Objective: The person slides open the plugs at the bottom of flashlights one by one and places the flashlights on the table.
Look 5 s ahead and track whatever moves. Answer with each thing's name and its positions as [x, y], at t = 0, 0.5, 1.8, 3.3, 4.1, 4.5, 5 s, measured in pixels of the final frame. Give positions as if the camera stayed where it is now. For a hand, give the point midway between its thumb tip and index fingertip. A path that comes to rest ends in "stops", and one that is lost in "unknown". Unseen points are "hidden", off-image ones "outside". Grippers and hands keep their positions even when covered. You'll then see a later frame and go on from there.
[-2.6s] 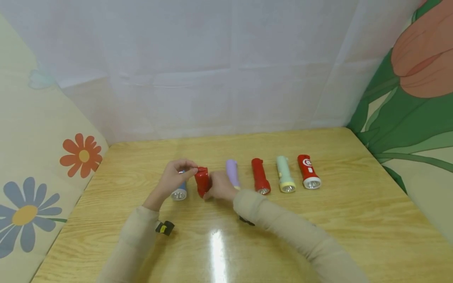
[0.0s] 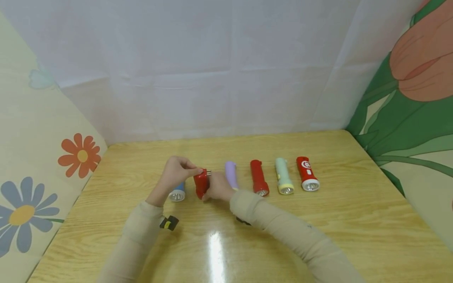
left hand: [200, 172] [201, 172] [199, 177] [197, 166] [200, 164] stops

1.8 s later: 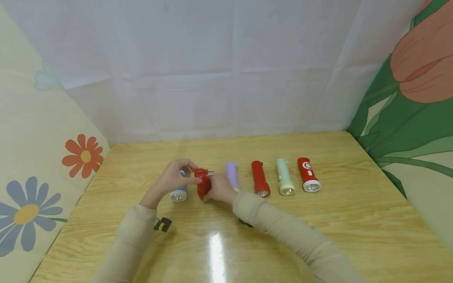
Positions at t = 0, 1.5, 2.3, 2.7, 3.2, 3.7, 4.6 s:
left hand: [200, 178] [199, 166] [201, 164] [199, 162] stops

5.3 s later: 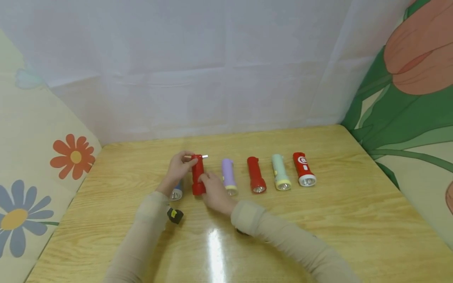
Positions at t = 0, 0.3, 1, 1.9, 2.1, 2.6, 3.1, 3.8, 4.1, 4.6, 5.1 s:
plain red flashlight: [198, 175] [199, 175] [199, 176] [200, 178] [200, 179] [201, 180] [202, 183] stops
left hand: [197, 158] [196, 158] [197, 160] [198, 165] [198, 164] [198, 164] [198, 163] [203, 158] [211, 157] [218, 158] [221, 159]
right hand: [202, 190] [202, 190] [201, 189] [204, 190] [204, 190] [206, 189] [214, 186] [237, 180] [239, 179] [239, 185] [236, 185]

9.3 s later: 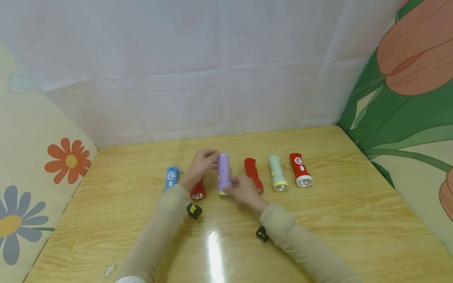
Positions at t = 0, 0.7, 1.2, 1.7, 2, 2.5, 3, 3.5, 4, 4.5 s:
left hand: [221, 154] [221, 155] [222, 155] [222, 157] [222, 158] [219, 160] [221, 164] stops

